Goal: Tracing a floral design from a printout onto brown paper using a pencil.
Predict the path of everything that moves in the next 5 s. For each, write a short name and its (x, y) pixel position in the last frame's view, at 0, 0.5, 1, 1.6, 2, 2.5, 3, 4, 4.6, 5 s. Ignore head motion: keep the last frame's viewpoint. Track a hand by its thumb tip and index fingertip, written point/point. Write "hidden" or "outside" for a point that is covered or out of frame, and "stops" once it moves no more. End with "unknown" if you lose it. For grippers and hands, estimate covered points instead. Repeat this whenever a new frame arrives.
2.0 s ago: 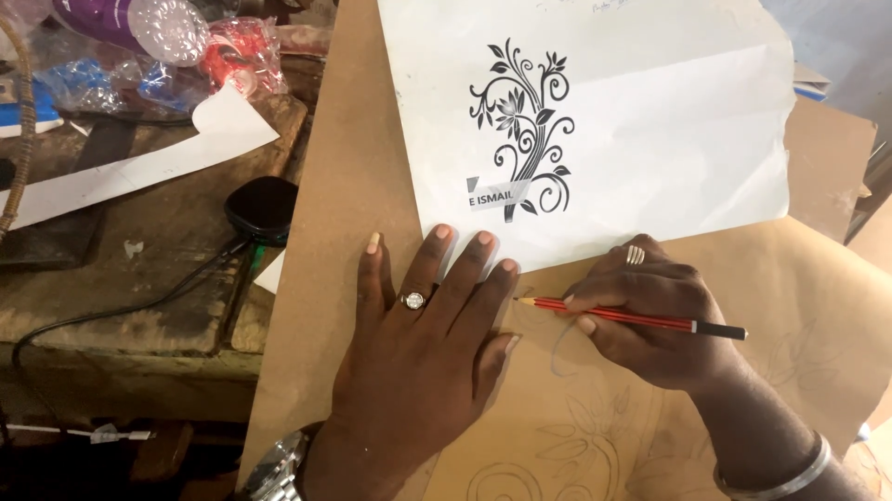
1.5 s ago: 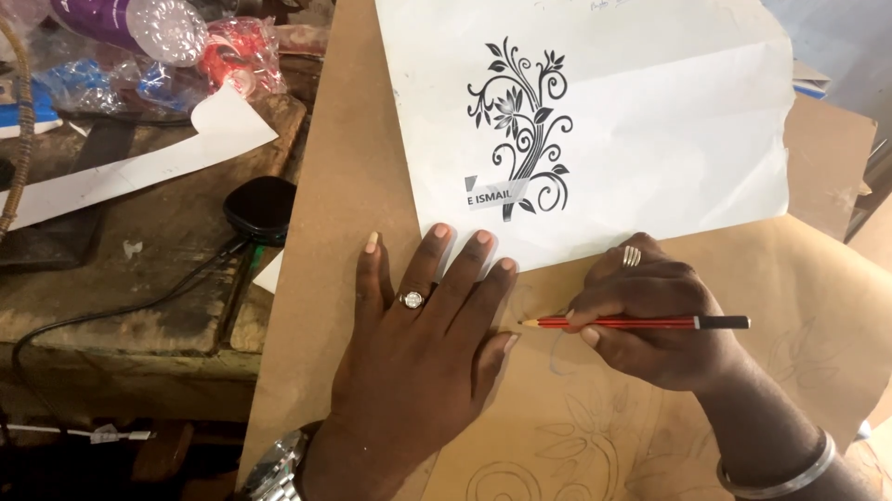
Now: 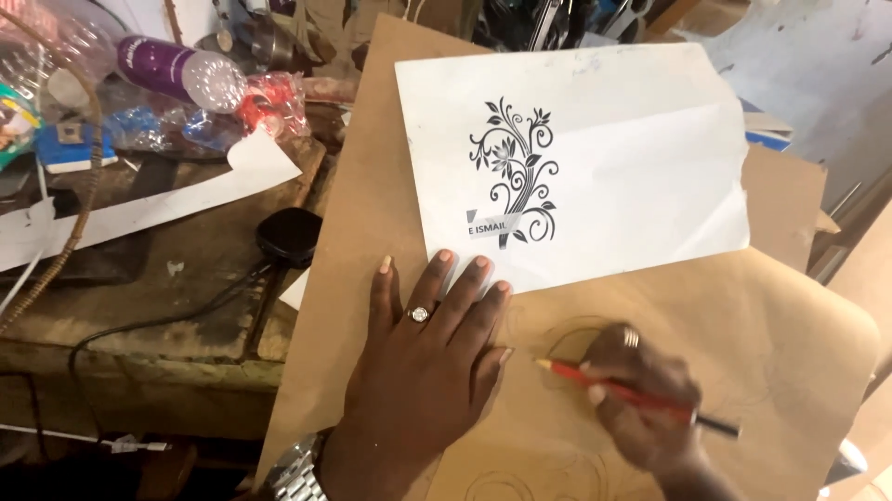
red and black pencil: (637, 397) (618, 475) (616, 420) (617, 336) (612, 346) (606, 348) stops
left hand: (502, 350)/(498, 286) (503, 362)/(498, 294) (510, 325)/(506, 260) (513, 319)/(507, 250) (510, 320)/(505, 250) (508, 324)/(502, 254) stops
right hand: (591, 381)/(587, 369) (581, 448)/(585, 432) (584, 398)/(587, 385) (589, 326)/(587, 314) (584, 332)/(584, 319) (579, 335)/(579, 323) (582, 331)/(581, 320) (578, 327)/(579, 315) stops

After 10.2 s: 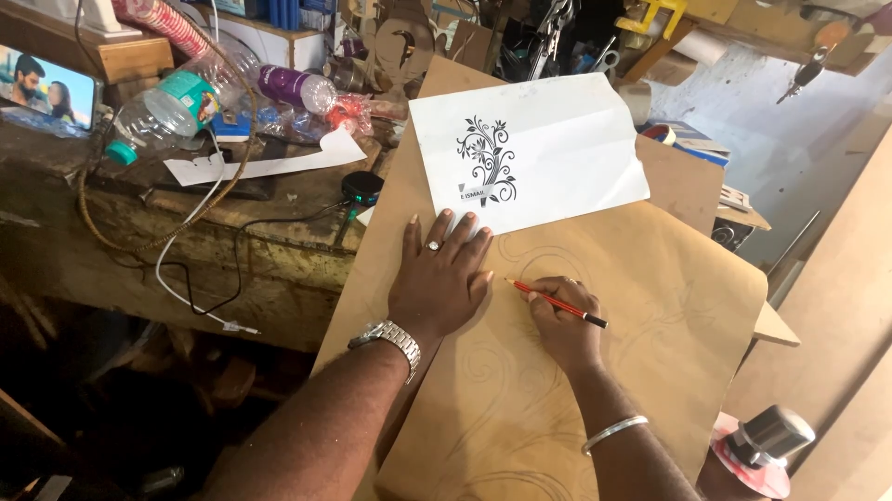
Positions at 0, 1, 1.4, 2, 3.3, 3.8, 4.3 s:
red and black pencil: (556, 302) (545, 302) (543, 301) (542, 302) hidden (553, 396) (562, 389)
brown paper sheet with pencil sketch: (571, 355) (571, 355) (571, 355) (571, 355) (571, 355) (584, 372) (593, 308)

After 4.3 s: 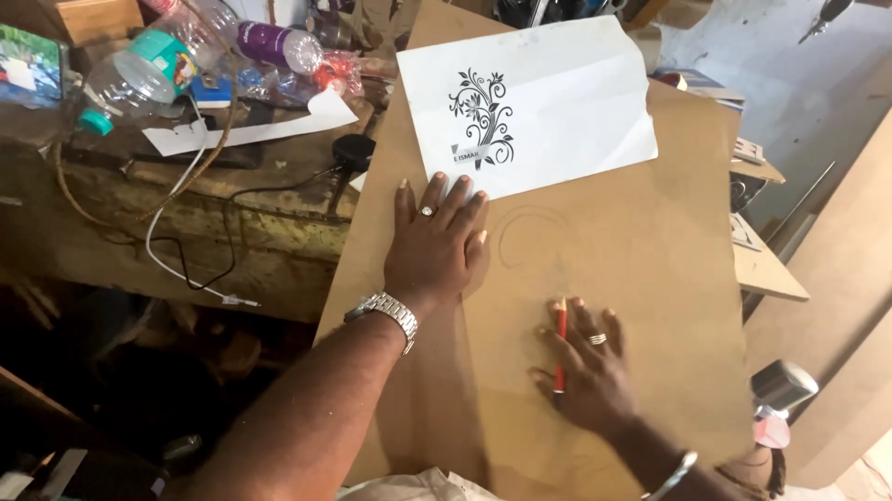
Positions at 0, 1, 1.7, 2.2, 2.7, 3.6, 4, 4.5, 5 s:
red and black pencil: (560, 348) (572, 322) (631, 243) (574, 267) (572, 268) (572, 266) (573, 266) (572, 267) (583, 273)
white floral design printout: (527, 109) (547, 133) (510, 102) (447, 97) (440, 103) (387, 118) (379, 126) (369, 135) (371, 135)
brown paper sheet with pencil sketch: (592, 264) (576, 180) (561, 129) (564, 115) stops
left hand: (481, 234)/(481, 194) (488, 247)/(487, 209) (499, 259)/(477, 192) (498, 250)/(479, 198) (500, 254)/(501, 215) (499, 250)/(482, 202) (498, 251)/(471, 205) stops
right hand: (538, 366)/(550, 324) (550, 337)/(558, 298) (597, 261)/(617, 221) (555, 268)/(559, 241) (554, 270)/(560, 243) (555, 270)/(561, 244) (555, 270)/(561, 243) (555, 269)/(561, 243) (567, 261)/(563, 242)

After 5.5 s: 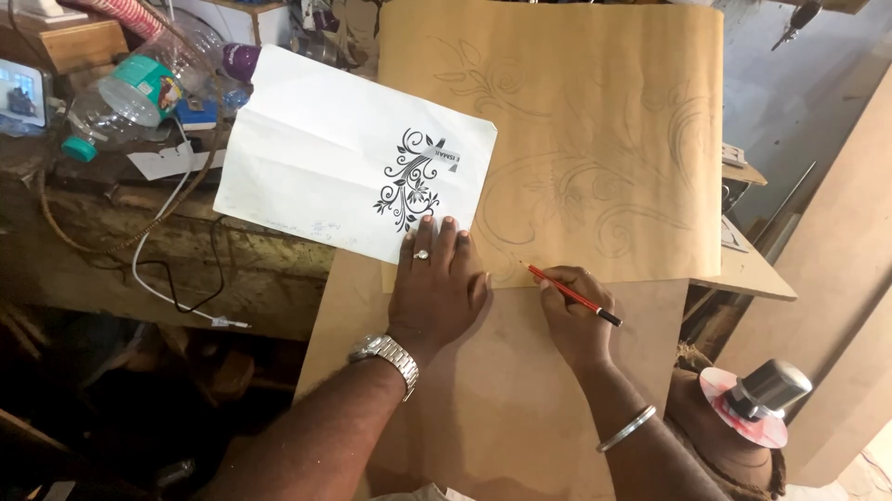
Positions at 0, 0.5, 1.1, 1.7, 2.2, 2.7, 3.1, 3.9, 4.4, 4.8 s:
red and black pencil: (571, 292) (565, 286) (558, 285) (556, 287) (555, 289) (561, 291) (567, 292) (583, 298) (586, 301) (588, 303)
right hand: (546, 281)/(547, 274) (539, 275)/(542, 268) (535, 276)/(538, 266) (533, 275)/(536, 266) (533, 278)/(539, 269) (541, 281)/(542, 270) (548, 283)/(548, 273) (563, 286)/(566, 278) (568, 288)/(569, 280) (570, 290)/(570, 282)

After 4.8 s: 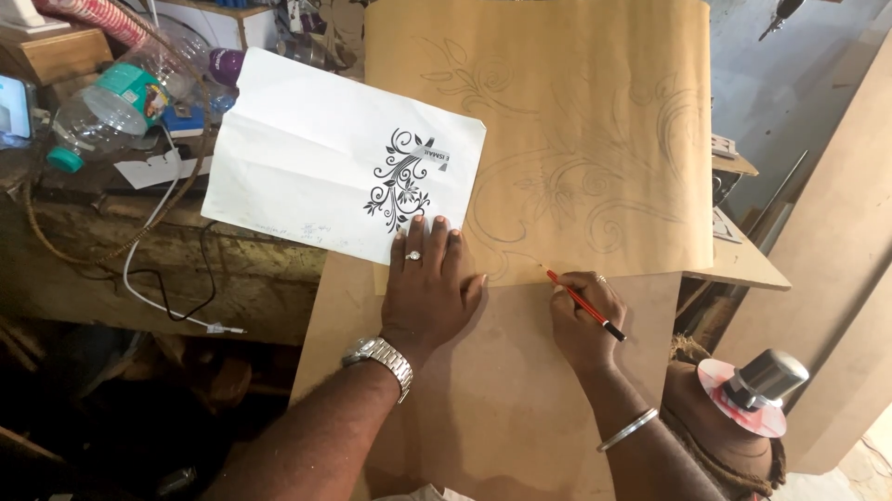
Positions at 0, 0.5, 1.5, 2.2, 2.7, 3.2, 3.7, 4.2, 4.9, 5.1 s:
red and black pencil: (583, 302) (583, 303) (583, 304) (585, 306) (582, 305) (583, 304) (585, 302) (587, 299) (584, 294) (566, 282)
right hand: (563, 290)/(564, 281) (563, 290)/(564, 284) (563, 290)/(563, 285) (564, 291)/(563, 287) (562, 291)/(561, 287) (560, 291)/(559, 286) (564, 289)/(564, 284) (568, 287)/(565, 281) (564, 282)/(563, 274) (544, 272)/(545, 262)

